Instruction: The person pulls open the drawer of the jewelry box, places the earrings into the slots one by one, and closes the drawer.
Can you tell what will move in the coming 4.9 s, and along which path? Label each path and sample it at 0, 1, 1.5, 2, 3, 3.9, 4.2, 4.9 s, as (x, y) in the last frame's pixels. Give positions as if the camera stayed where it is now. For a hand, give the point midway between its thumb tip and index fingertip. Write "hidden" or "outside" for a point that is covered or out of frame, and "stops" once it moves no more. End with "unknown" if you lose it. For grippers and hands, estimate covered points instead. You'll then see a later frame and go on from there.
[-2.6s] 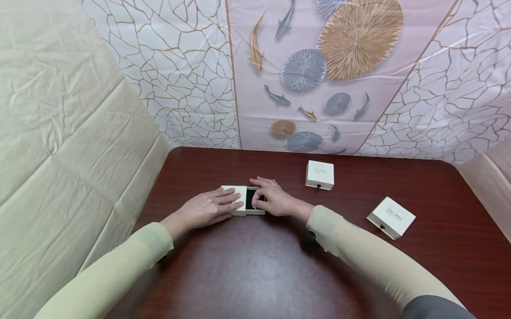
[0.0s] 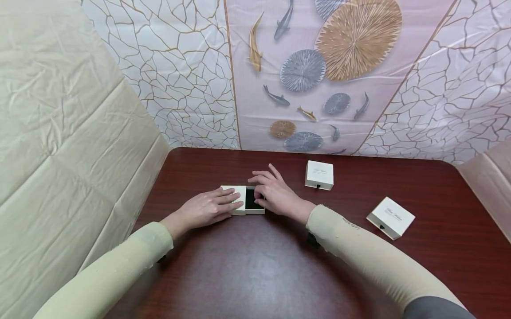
right hand: (262, 202) (273, 196) (274, 198) (273, 199) (264, 200) (259, 200) stops

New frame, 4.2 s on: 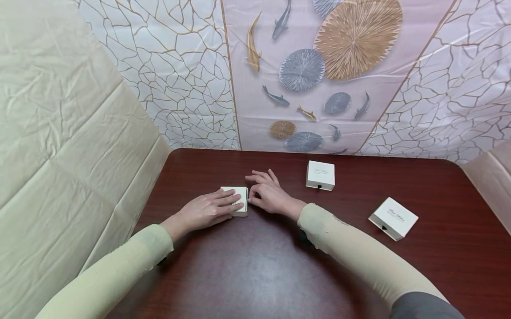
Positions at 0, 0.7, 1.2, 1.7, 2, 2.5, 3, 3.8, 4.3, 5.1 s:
white drawer jewelry box: (321, 175) (321, 175) (321, 175) (321, 176) (322, 176) (322, 176) (317, 181) (309, 188) (299, 197) (295, 201)
left hand: (242, 211) (242, 210) (242, 204) (243, 199) (244, 200) (248, 211) (245, 218) unknown
right hand: (257, 201) (259, 200) (289, 185) (313, 175) stops

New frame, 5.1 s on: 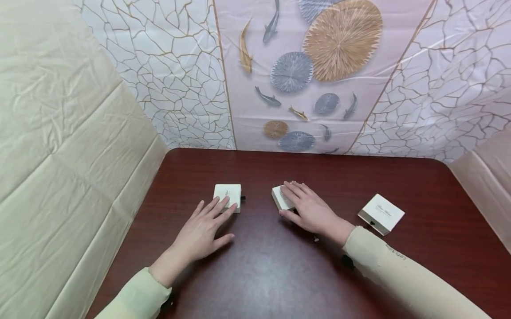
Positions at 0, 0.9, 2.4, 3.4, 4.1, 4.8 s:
left hand: (241, 219) (243, 221) (244, 229) (276, 214) (299, 209) (294, 211)
right hand: (285, 199) (285, 201) (289, 207) (301, 196) (317, 193) (314, 195)

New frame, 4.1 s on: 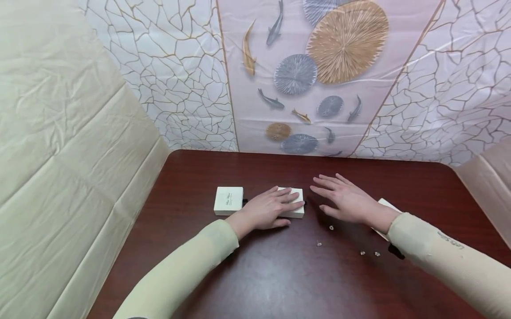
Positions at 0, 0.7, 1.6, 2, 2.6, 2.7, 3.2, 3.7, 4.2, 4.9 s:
left hand: (301, 213) (297, 214) (291, 211) stops
right hand: (320, 197) (317, 198) (306, 199) (301, 202) (301, 205) (301, 205) (302, 205) (308, 205) (313, 205) (317, 205)

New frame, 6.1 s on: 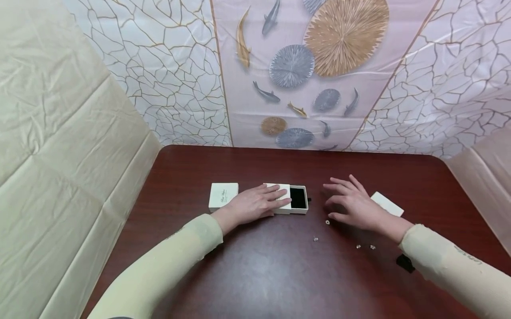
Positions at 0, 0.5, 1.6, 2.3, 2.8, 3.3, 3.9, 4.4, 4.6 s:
small silver stud earring: (327, 222) (327, 222) (323, 217) (315, 200) (303, 195) (298, 195) stops
right hand: (331, 211) (332, 218) (329, 216) (321, 200) (309, 196) (304, 195) stops

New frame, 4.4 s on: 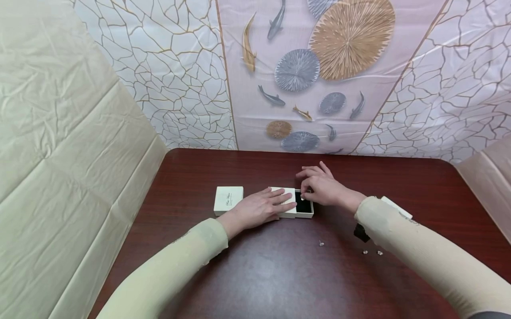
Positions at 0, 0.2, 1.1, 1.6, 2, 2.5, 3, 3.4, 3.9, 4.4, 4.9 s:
small silver stud earring: (322, 244) (322, 244) (322, 244) (322, 244) (322, 244) (322, 244) (321, 244) (319, 243) (317, 242) (319, 229) (314, 209)
right hand: (308, 197) (309, 197) (317, 199) (325, 209) (328, 225) (327, 239) (326, 241) (325, 242) (322, 240) (325, 228) (319, 210)

